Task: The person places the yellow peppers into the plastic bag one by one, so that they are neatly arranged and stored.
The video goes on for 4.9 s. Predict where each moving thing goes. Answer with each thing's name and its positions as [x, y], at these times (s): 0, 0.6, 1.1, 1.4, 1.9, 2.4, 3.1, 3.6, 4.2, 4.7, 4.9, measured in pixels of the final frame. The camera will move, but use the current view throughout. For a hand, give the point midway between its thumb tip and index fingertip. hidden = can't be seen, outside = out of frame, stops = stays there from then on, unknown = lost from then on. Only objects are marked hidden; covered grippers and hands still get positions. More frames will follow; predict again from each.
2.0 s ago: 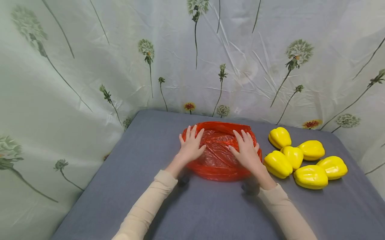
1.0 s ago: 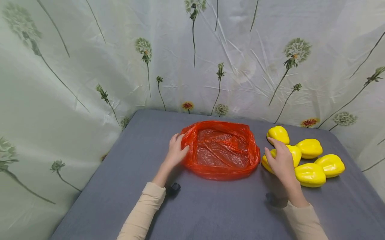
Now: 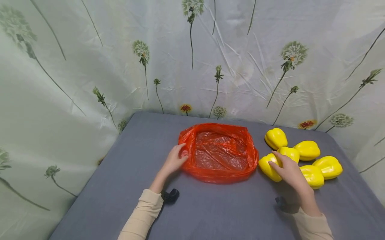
yellow bell pepper: [271, 167] [269, 170] [269, 167] [270, 163] [270, 155] [263, 151] [244, 142] [231, 141] [221, 139] [212, 137] [211, 138]
right hand: [269, 157] [268, 162] [269, 160] [271, 156] [274, 149] [266, 146] [247, 139] [234, 137] [223, 136] [214, 133] [212, 134]

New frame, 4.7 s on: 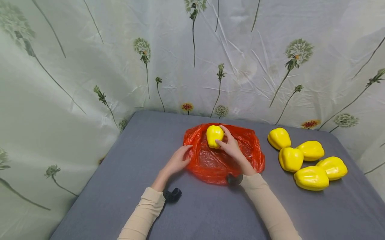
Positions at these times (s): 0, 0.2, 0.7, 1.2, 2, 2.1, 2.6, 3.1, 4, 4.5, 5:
right hand: [216, 133] [215, 134] [215, 135] [215, 135] [228, 136] [230, 136] [243, 133] [255, 133] [279, 129] [283, 130] [282, 133]

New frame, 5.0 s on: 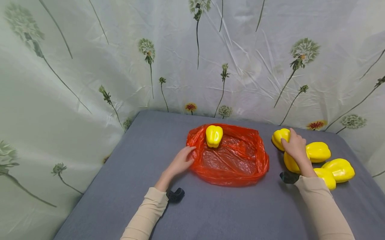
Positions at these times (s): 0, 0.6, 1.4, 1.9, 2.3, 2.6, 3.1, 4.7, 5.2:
yellow bell pepper: [282, 139] [274, 139] [268, 138] [268, 139] [269, 134] [272, 132] [270, 130] [245, 138] [241, 139]
right hand: [287, 133] [280, 135] [268, 134] [265, 133] [272, 130] [274, 128] [272, 126] [247, 134] [242, 134]

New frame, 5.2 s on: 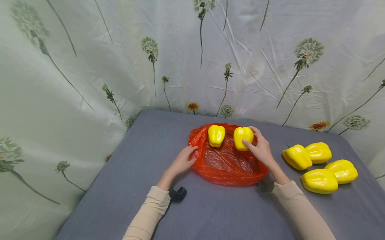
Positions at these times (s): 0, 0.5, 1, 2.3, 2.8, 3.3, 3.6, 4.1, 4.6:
yellow bell pepper: [244, 139] [239, 140] [237, 141] [233, 139] stops
right hand: [245, 134] [241, 135] [239, 135] [239, 136] [246, 138] [252, 139] [257, 139] [267, 141] [285, 142]

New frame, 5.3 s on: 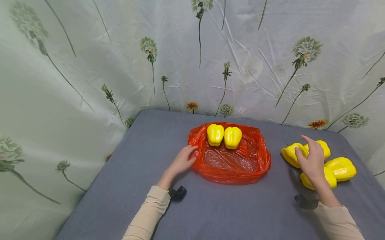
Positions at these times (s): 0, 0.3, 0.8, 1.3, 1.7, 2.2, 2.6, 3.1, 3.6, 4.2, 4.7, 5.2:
yellow bell pepper: [295, 155] [295, 155] [293, 155] [292, 156] [289, 154] [286, 148] [282, 146] [276, 145] [271, 141] [253, 140] [250, 144] [251, 143]
right hand: [300, 142] [299, 145] [290, 147] [290, 152] [289, 148] [289, 142] [285, 140] [280, 139] [275, 135] [257, 134] [251, 137] [253, 137]

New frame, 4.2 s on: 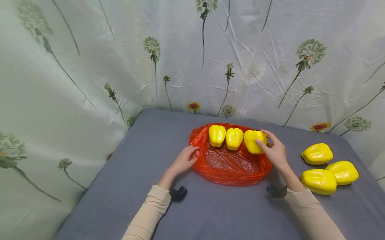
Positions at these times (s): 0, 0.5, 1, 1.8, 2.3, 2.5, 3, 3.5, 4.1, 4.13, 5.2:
right hand: [259, 136] [253, 138] [255, 138] [257, 141] [257, 140] [257, 141] [258, 142] [265, 143] [281, 145] [282, 145] [320, 162]

